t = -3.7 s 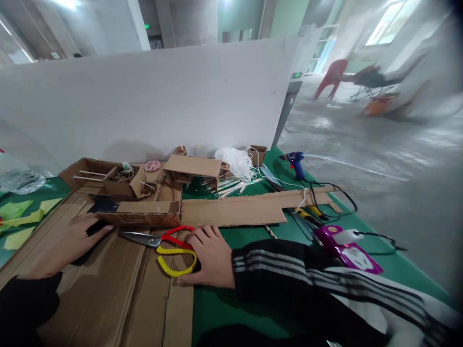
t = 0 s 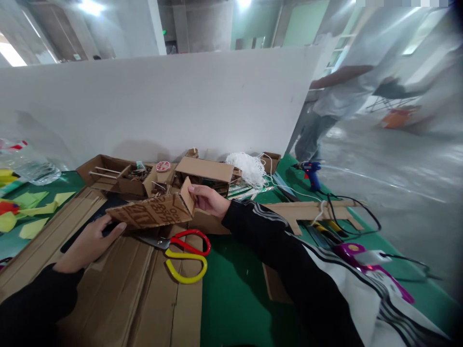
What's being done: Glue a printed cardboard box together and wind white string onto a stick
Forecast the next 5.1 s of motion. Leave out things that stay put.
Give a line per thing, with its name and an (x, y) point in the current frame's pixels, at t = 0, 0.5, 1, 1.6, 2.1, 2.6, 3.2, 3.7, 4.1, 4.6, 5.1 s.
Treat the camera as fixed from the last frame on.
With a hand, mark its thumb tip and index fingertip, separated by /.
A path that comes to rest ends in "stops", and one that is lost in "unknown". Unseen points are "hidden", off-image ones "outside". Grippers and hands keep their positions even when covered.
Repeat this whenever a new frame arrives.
printed cardboard box piece: (153, 210) (156, 212) (156, 213) (152, 213) (153, 217) stops

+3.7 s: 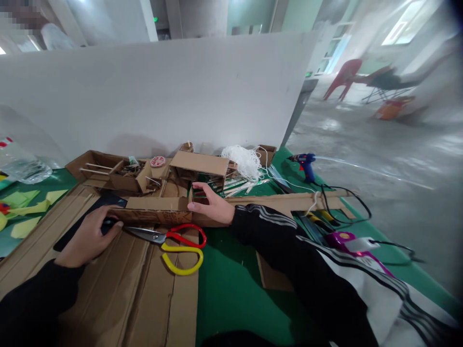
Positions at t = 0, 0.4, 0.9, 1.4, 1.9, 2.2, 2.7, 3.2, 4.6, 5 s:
left hand: (122, 221)/(120, 210) (122, 223)/(122, 213) (123, 219)/(118, 220) (124, 219)/(120, 212) (124, 219)/(121, 212) (124, 218)/(121, 214) (124, 218)/(121, 215) (124, 217)/(120, 215) (122, 216)/(116, 217) (125, 217)/(119, 220)
right hand: (188, 205)/(190, 185) (200, 218)/(200, 184) (188, 215)/(188, 183) (187, 216)/(189, 182) (183, 237)/(184, 222) (191, 226)/(196, 206) (191, 224)/(195, 207) (196, 217)/(191, 207) (193, 213)/(189, 205) (190, 224)/(195, 212)

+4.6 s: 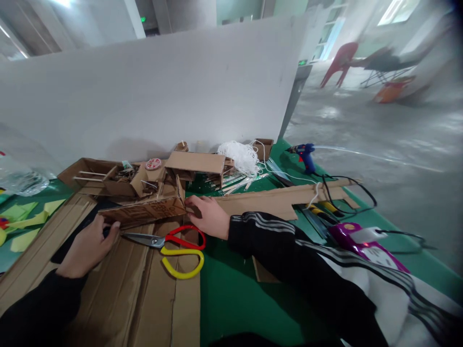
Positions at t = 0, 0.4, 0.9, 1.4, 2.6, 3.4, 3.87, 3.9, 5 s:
red and yellow handled scissors: (166, 245) (166, 245) (164, 244) (166, 239) (189, 251) stops
printed cardboard box piece: (147, 209) (149, 209) (150, 209) (150, 208) (150, 205) (192, 204) (190, 210) (190, 211) (176, 226)
left hand: (119, 222)/(113, 224) (122, 223)/(116, 226) (122, 224)/(116, 229) (122, 224)/(116, 228) (125, 219)/(124, 214) (159, 224)/(143, 196) (158, 236)/(143, 213) (157, 237)/(143, 215) (142, 255)/(126, 232)
right hand: (190, 214)/(186, 207) (188, 226)/(192, 213) (182, 259)/(187, 242) (186, 249)/(190, 237) (175, 208)/(178, 166) (222, 208)/(234, 158) (223, 206)/(243, 153) (223, 205)/(244, 153) (215, 213)/(231, 154)

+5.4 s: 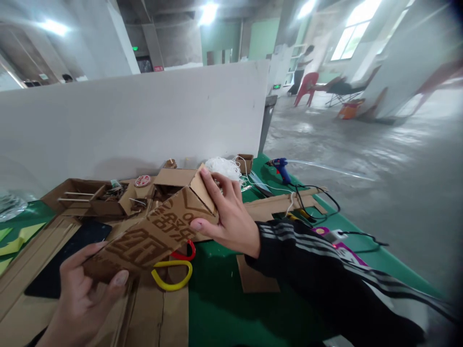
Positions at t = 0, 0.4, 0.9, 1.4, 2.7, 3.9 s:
printed cardboard box piece: (156, 233) (140, 223) (152, 220) (160, 222) stops
tangled bundle of white string: (224, 169) (224, 169) (224, 169) (224, 169) (217, 169) (205, 167)
left hand: (121, 267)/(99, 246) (113, 247)/(100, 225) (123, 226)/(126, 216) (133, 222)/(136, 214) (148, 234)/(151, 212) (154, 237)/(161, 213)
right hand: (189, 223)/(201, 168) (195, 202)/(195, 173) (192, 209)/(191, 196) (199, 214)/(200, 203) (224, 174)/(224, 166) (209, 170)/(208, 167)

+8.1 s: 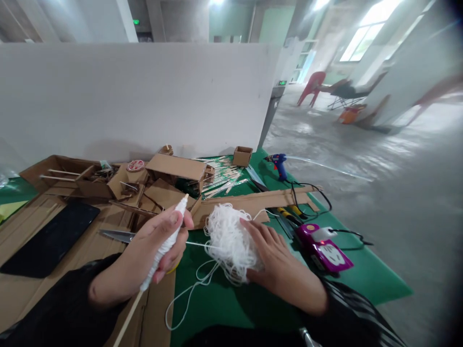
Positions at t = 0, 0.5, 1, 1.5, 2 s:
tangled bundle of white string: (231, 241) (227, 263) stops
wooden stick wound with white string: (159, 254) (199, 251) (221, 228) (220, 230) (212, 230)
left hand: (181, 208)/(190, 230) (210, 200)/(217, 224) (209, 216)/(218, 221) (216, 234)/(219, 248) (215, 235)/(222, 229)
right hand: (252, 262)/(241, 223) (206, 283)/(209, 266) (233, 245)/(237, 249) (247, 239)/(244, 257) (236, 241)/(232, 250)

